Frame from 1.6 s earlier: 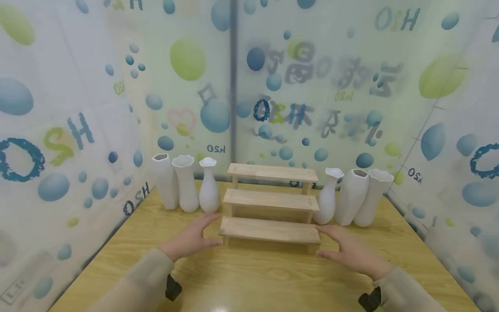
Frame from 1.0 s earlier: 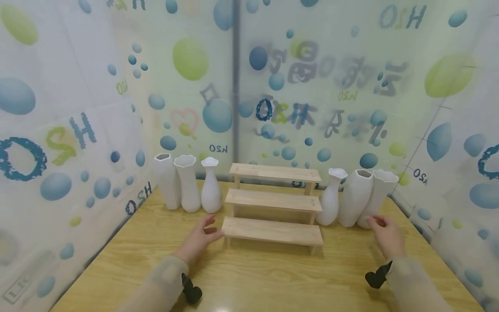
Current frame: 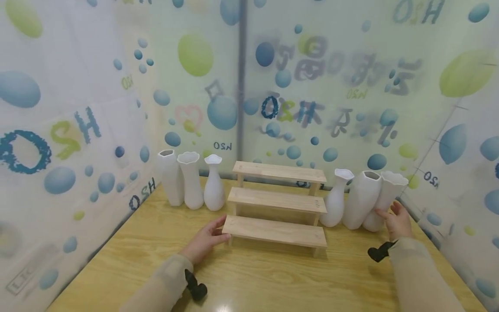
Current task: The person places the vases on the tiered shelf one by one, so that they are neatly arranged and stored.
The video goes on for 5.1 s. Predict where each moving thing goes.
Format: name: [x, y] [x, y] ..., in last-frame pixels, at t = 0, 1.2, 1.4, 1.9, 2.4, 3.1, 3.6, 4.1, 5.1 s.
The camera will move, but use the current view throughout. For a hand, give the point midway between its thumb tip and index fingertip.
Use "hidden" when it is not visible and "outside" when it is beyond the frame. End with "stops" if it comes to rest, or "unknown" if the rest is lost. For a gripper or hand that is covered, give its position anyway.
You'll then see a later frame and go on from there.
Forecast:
white vase with scalloped rim: [384, 201] [387, 207] [389, 209] [390, 215] [387, 217] [381, 219] [375, 219] [367, 216] [346, 209]
right hand: [383, 204] [380, 209] [381, 212] [382, 218] [380, 221] [372, 225] [366, 224] [359, 220] [338, 215]

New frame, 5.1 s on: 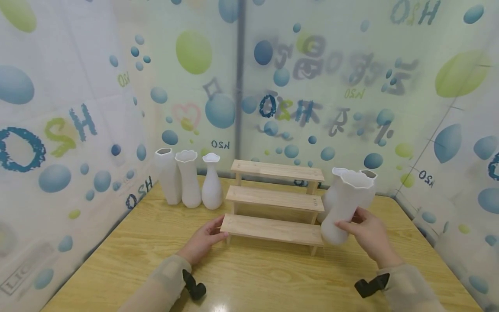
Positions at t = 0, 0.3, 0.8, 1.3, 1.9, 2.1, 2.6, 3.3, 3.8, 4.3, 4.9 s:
white vase with scalloped rim: [344, 208] [337, 206] [326, 203] [317, 202] [309, 203] [308, 203] [302, 202] [296, 203] stops
right hand: [336, 213] [328, 210] [318, 209] [310, 208] [302, 209] [299, 209] [295, 209] [289, 209] [287, 209] [287, 209] [308, 216]

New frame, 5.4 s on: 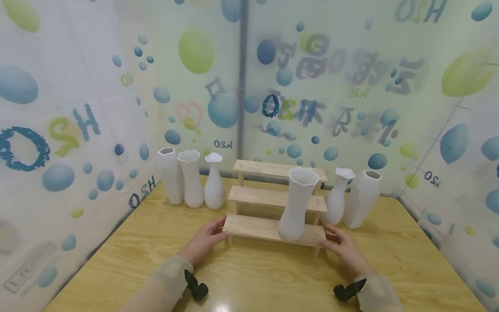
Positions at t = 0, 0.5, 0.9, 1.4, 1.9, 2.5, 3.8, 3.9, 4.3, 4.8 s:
white faceted vase: [171, 176] [171, 176] [171, 176] [171, 176] [170, 176] [171, 176] [169, 191] [170, 193] [179, 198] [194, 197]
left hand: [225, 223] [224, 222] [204, 208] [165, 183] [162, 175] [168, 174] [165, 189] [166, 191] [176, 195] [192, 196]

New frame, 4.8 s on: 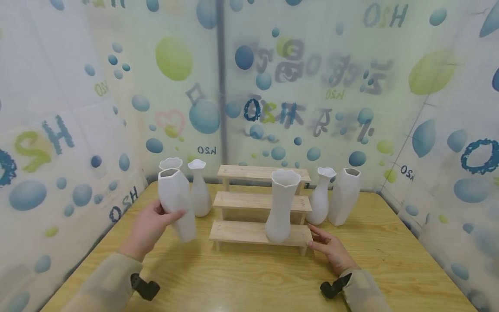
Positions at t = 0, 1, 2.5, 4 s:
white faceted vase: [177, 205] [219, 201] [249, 203] [252, 205]
left hand: [175, 204] [218, 200] [246, 203] [249, 206]

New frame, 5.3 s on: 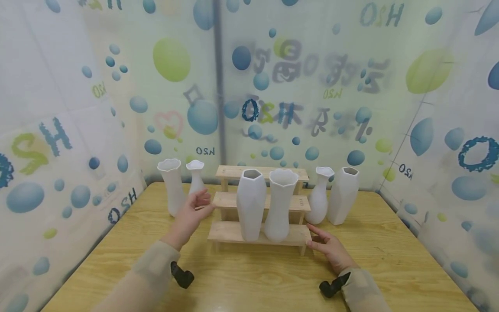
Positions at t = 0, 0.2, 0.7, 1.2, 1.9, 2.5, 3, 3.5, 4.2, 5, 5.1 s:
left hand: [208, 197] [195, 194] [167, 191] [158, 192] [167, 190] [170, 189] [171, 190] [170, 192] [168, 197] [171, 199] [172, 199]

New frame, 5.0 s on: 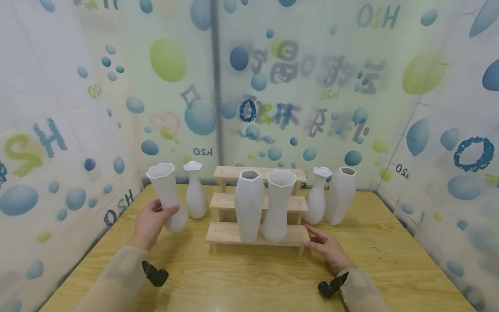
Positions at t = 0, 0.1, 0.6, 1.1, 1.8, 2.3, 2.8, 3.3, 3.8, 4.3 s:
white vase with scalloped rim: [168, 198] [171, 198] [182, 192] [197, 184] [214, 174] [224, 171] [231, 169] [235, 170] [238, 169] [240, 169]
left hand: [168, 201] [170, 200] [183, 197] [197, 190] [215, 180] [226, 178] [230, 175] [233, 175] [236, 175] [237, 176]

